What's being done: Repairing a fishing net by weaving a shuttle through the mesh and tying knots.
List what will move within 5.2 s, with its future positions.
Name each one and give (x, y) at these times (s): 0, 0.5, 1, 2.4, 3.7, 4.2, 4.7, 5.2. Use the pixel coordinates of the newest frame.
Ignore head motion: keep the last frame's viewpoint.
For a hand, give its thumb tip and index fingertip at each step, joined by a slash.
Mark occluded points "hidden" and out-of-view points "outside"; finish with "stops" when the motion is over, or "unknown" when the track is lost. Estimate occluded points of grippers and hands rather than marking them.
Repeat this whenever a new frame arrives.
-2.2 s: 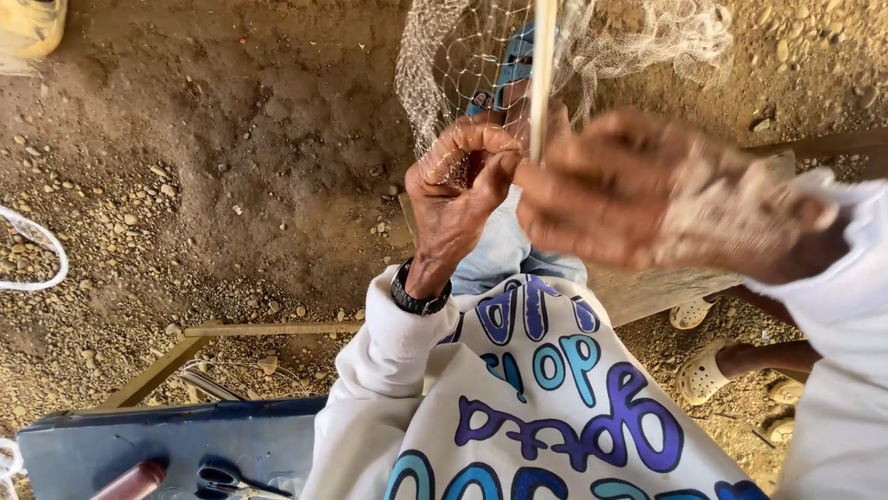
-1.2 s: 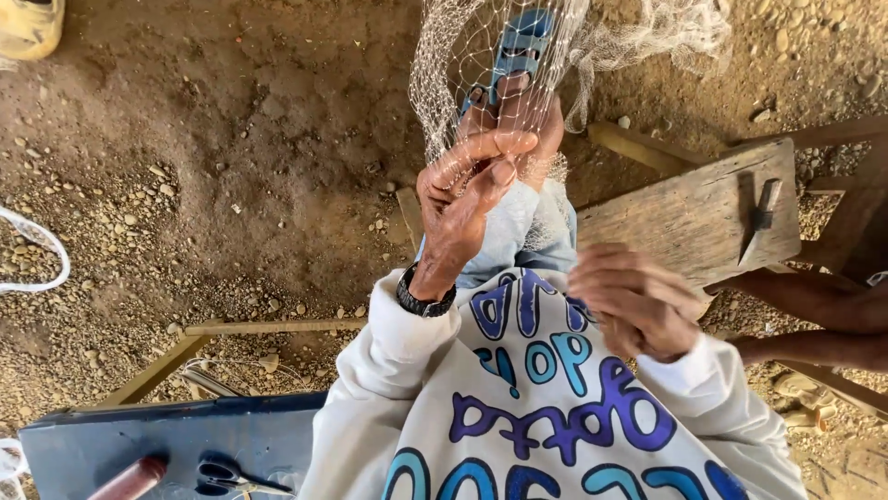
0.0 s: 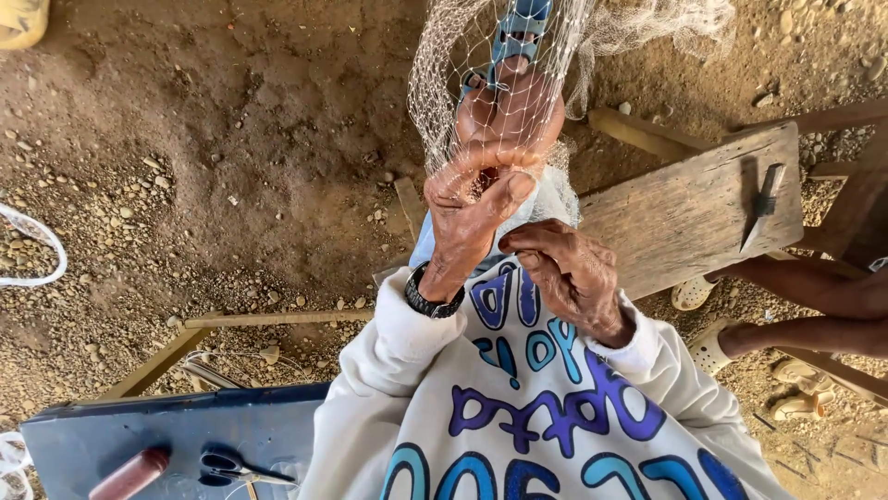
white mesh fishing net: (486, 83) (471, 56) (505, 54) (520, 75) (527, 50) (493, 35) (470, 34) (472, 36)
wooden netting shuttle with white line: hidden (551, 246) (563, 223) (584, 199) (716, 171) (629, 26) (603, 24) (602, 24)
left hand: (531, 183)/(531, 163) (522, 132)/(514, 122) (552, 78)/(554, 68) (568, 122)/(563, 106) (576, 112)/(574, 104) (541, 114)/(540, 114) (527, 108)/(522, 103) (526, 109)/(527, 104)
right hand: (528, 252)/(513, 232) (585, 242)/(571, 235) (567, 217)/(552, 190) (588, 193)/(585, 213) (711, 171)/(705, 158) (609, 15)/(600, 16) (581, 22)/(574, 18) (579, 28)/(575, 22)

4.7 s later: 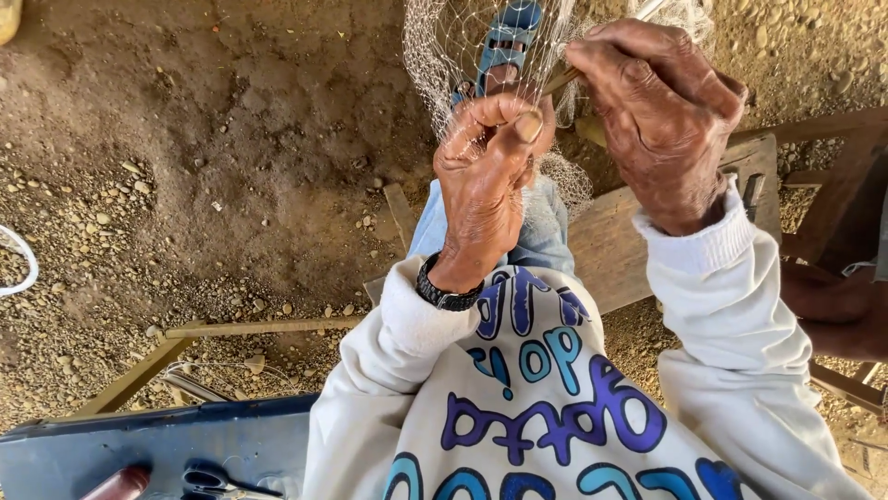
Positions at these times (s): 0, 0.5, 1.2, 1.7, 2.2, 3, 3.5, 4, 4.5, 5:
white mesh fishing net: (475, 53) (477, 56) (472, 57) (472, 52) (495, 47) (497, 56) (508, 58) (530, 88) (529, 96) (488, 77)
wooden netting shuttle with white line: (605, 44) (604, 45) (596, 52) (555, 75) (739, 84) (663, 178) (579, 367) (549, 384) (544, 368) (635, 325)
left hand: (531, 127)/(525, 121) (531, 129)/(531, 122) (532, 130)/(528, 123) (531, 119)/(538, 106) (538, 123)/(540, 124) (539, 122)/(543, 117) (556, 123)/(558, 114) (461, 103)/(508, 120) (500, 137)/(534, 126) (515, 161)/(525, 138)
right hand: (582, 42)/(577, 38) (580, 47)/(578, 43) (575, 45)/(571, 45) (531, 112)/(537, 106) (722, 115)/(736, 119) (622, 237)/(625, 228) (580, 372)/(557, 365) (514, 357)/(504, 367) (519, 346)/(508, 352) (631, 315)/(612, 295)

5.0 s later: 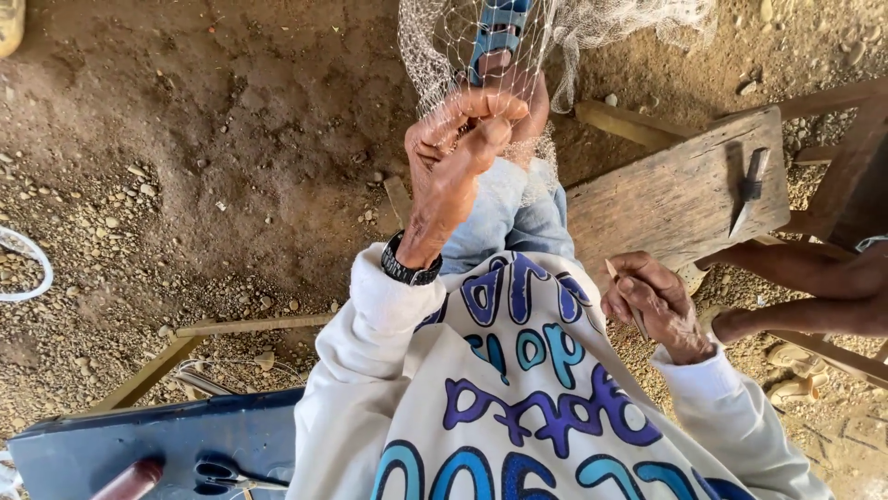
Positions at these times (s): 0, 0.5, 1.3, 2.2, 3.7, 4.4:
white mesh fishing net: (472, 53) (490, 68) (452, 32) (453, 29) (472, 40) (449, 35)
wooden netting shuttle with white line: (629, 299) (534, 297) hidden (548, 60) (521, 295) (573, 174)
left hand: (503, 138)/(512, 115) (445, 100)/(544, 107) (500, 121)/(503, 117) (503, 117)/(501, 107) (511, 106)/(509, 123) (482, 107)/(499, 88)
right hand: (625, 289)/(605, 269) (532, 307)/(524, 275) (461, 248)/(418, 232) (531, 102)/(536, 59) (515, 292)/(505, 297) (545, 166)/(553, 163)

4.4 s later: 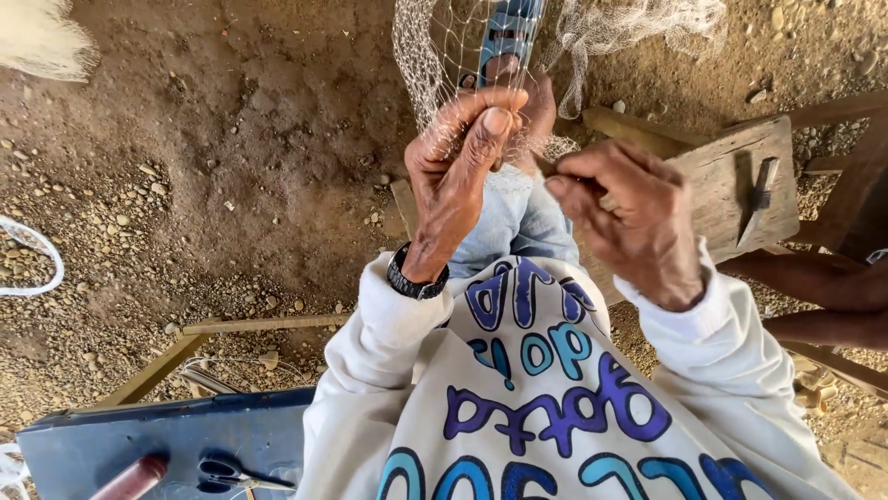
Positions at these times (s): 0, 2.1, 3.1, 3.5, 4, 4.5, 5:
white mesh fishing net: (465, 53) (496, 57) (470, 46) (490, 44) (501, 55) (473, 54) (471, 53)
wooden netting shuttle with white line: (583, 187) (551, 385) hidden hidden (455, 372) (527, 237) (584, 130)
left hand: (495, 123)/(512, 104) (516, 135)/(528, 109) (427, 133)/(511, 113) (509, 111)/(501, 77) (552, 148)/(539, 125) (487, 135)/(512, 125) (489, 134)/(515, 133)
right hand: (555, 179)/(563, 176) (536, 343)/(514, 331) (841, 243)/(826, 211) (694, 302)/(670, 287) (459, 377)/(430, 342) (556, 302)/(497, 261) (590, 127)/(589, 116)

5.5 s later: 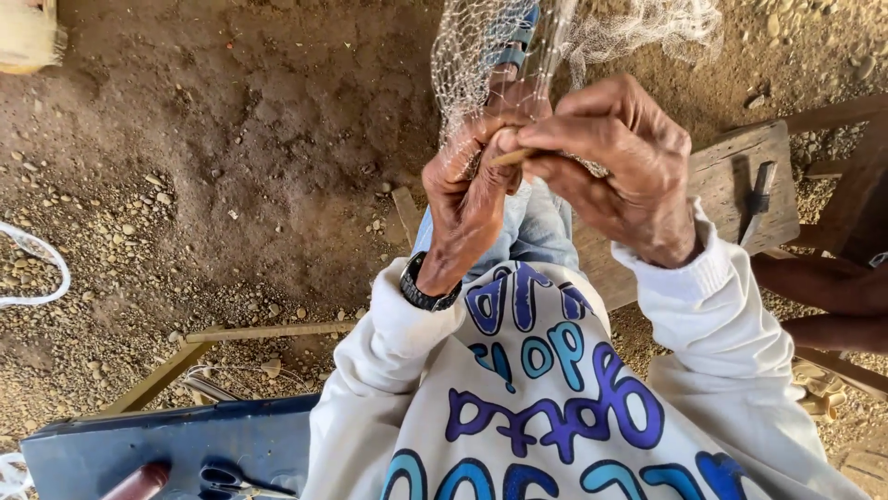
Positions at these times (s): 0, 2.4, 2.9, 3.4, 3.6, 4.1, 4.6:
white mesh fishing net: (493, 62) (490, 85) (490, 87) (419, 60) (432, 51) (490, 71) (480, 64)
wooden netting shuttle with white line: (548, 149) hidden (741, 55) (779, 195) (750, 187) (668, 165) (571, 139)
left hand: (507, 154)/(515, 127) (506, 158)/(506, 162) (530, 164)/(535, 158) (448, 124)/(464, 117) (466, 126)/(483, 123) (536, 168)/(531, 156) (489, 176)/(505, 154)

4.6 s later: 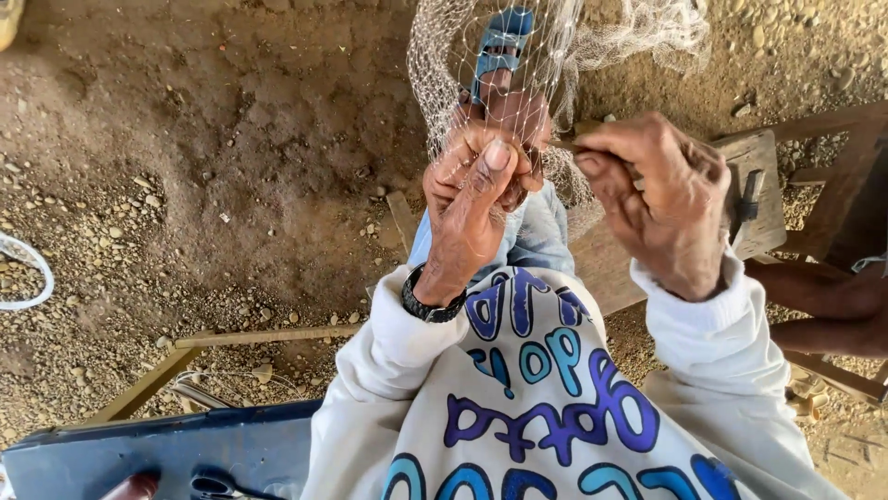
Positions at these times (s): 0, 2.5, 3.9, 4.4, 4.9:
white mesh fishing net: (486, 69) (461, 62) (447, 56) (425, 52) (498, 78)
wooden netting shuttle with white line: (576, 144) hidden (550, 55) (823, 36) (721, 305)
left hand: (491, 180)/(510, 159) (494, 131)/(504, 113) (475, 134)/(490, 132) (465, 131)/(486, 129) (528, 151)/(543, 162)
right hand: (609, 151)/(599, 143) outside (562, 11)/(554, 19) (706, 329)/(709, 328) (733, 323)/(691, 273)

